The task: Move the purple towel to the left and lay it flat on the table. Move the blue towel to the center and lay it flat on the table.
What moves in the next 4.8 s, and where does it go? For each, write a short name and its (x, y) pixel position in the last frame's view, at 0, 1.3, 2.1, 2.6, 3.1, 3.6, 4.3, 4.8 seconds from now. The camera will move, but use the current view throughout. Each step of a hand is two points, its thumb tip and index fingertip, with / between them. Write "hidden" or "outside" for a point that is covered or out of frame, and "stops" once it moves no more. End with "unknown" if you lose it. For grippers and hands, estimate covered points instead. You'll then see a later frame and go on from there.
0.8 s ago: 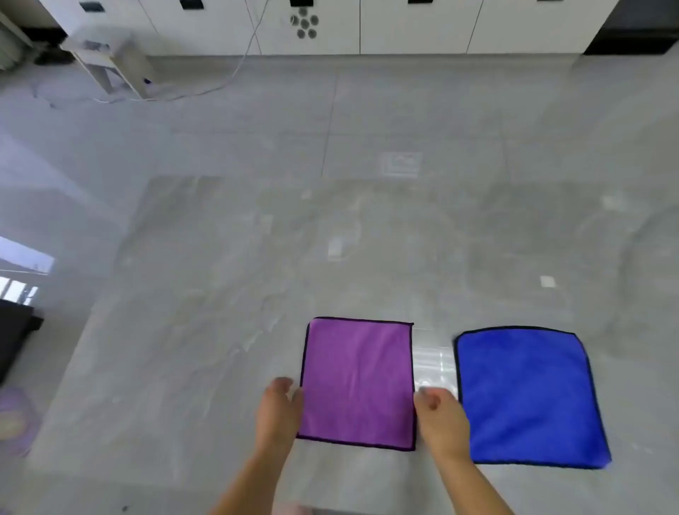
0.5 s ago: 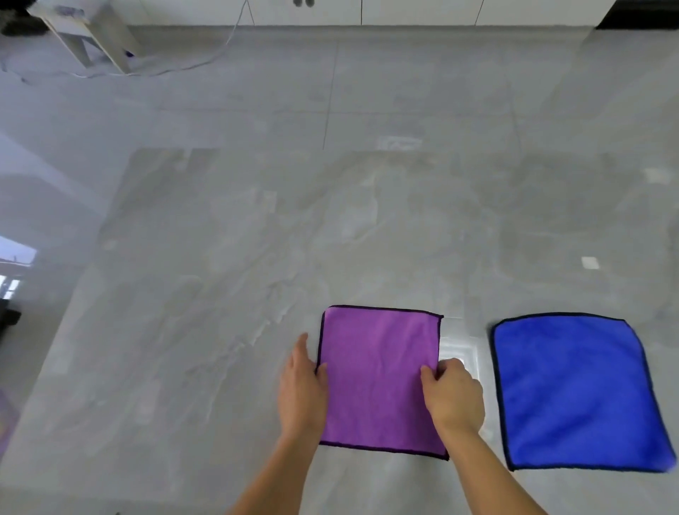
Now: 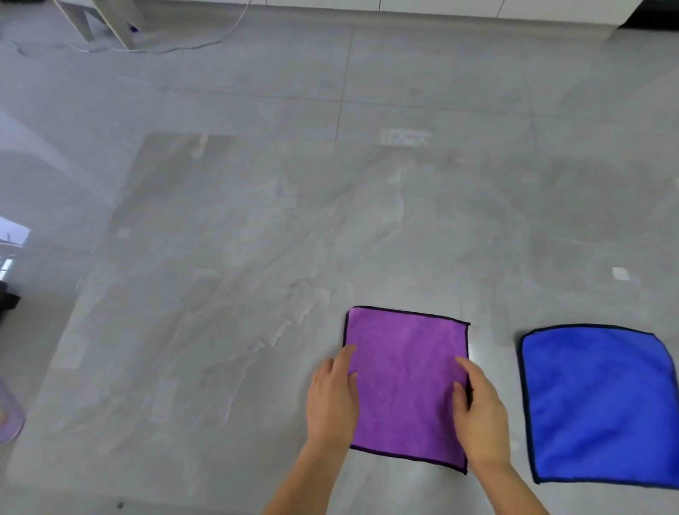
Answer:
purple towel: (407, 387) (165, 276) hidden hidden hidden hidden hidden hidden
blue towel: (602, 406) hidden (597, 408) (593, 408) (592, 407) (659, 374) outside outside
left hand: (351, 371)/(350, 343) (174, 304)/(147, 265) (548, 381)/(528, 361) (544, 379)/(534, 364) (544, 379)/(555, 379) (627, 361)/(613, 324) outside outside
right hand: (456, 384)/(457, 358) (246, 290)/(262, 247) (675, 395)/outside (657, 395)/(671, 389) (664, 412)/(651, 393) outside outside outside

